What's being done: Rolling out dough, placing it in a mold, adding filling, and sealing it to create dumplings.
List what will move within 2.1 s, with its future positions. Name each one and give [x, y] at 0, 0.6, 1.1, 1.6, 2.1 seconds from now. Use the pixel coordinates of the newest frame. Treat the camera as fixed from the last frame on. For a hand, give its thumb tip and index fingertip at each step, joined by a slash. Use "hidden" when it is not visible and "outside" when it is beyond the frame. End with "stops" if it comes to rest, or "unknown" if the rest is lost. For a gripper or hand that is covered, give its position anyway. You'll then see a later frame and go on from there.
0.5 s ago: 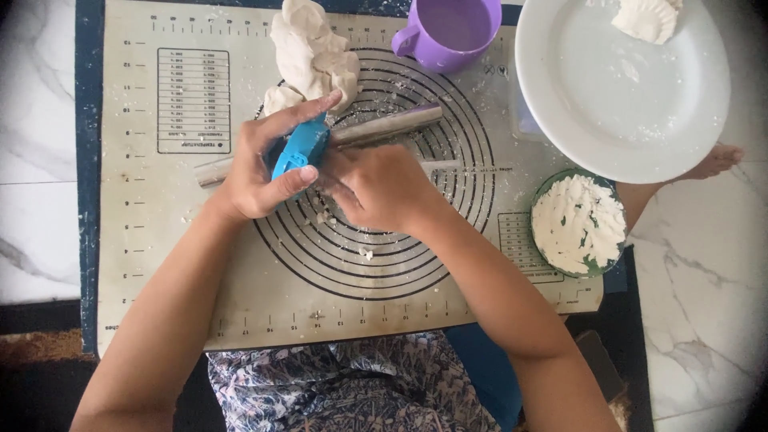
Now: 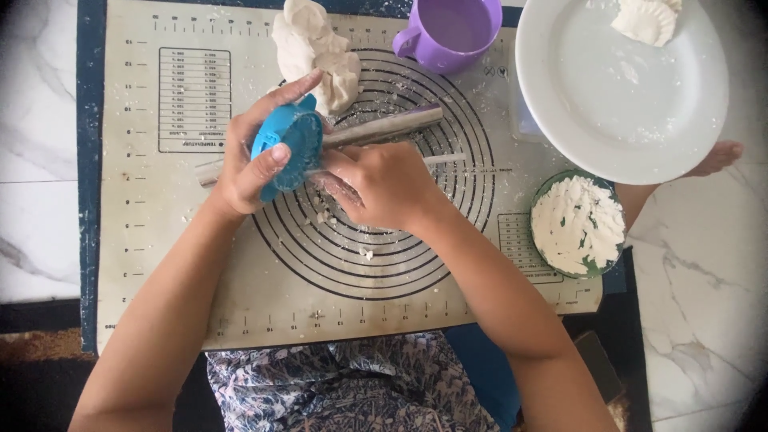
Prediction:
blue dumpling mold: [288, 146] [177, 80] [218, 86] stops
clear plastic strip: [437, 160] [391, 97] [446, 91] [490, 142] [490, 142]
left hand: [291, 161]/[313, 85] [128, 64]/[160, 29] [184, 68]/[146, 38] [301, 114]/[266, 88] [260, 102]/[261, 94]
right hand: [325, 174]/[321, 163] [409, 104]/[396, 89] [461, 115]/[467, 88] [371, 142]/[370, 114] [376, 135]/[373, 112]

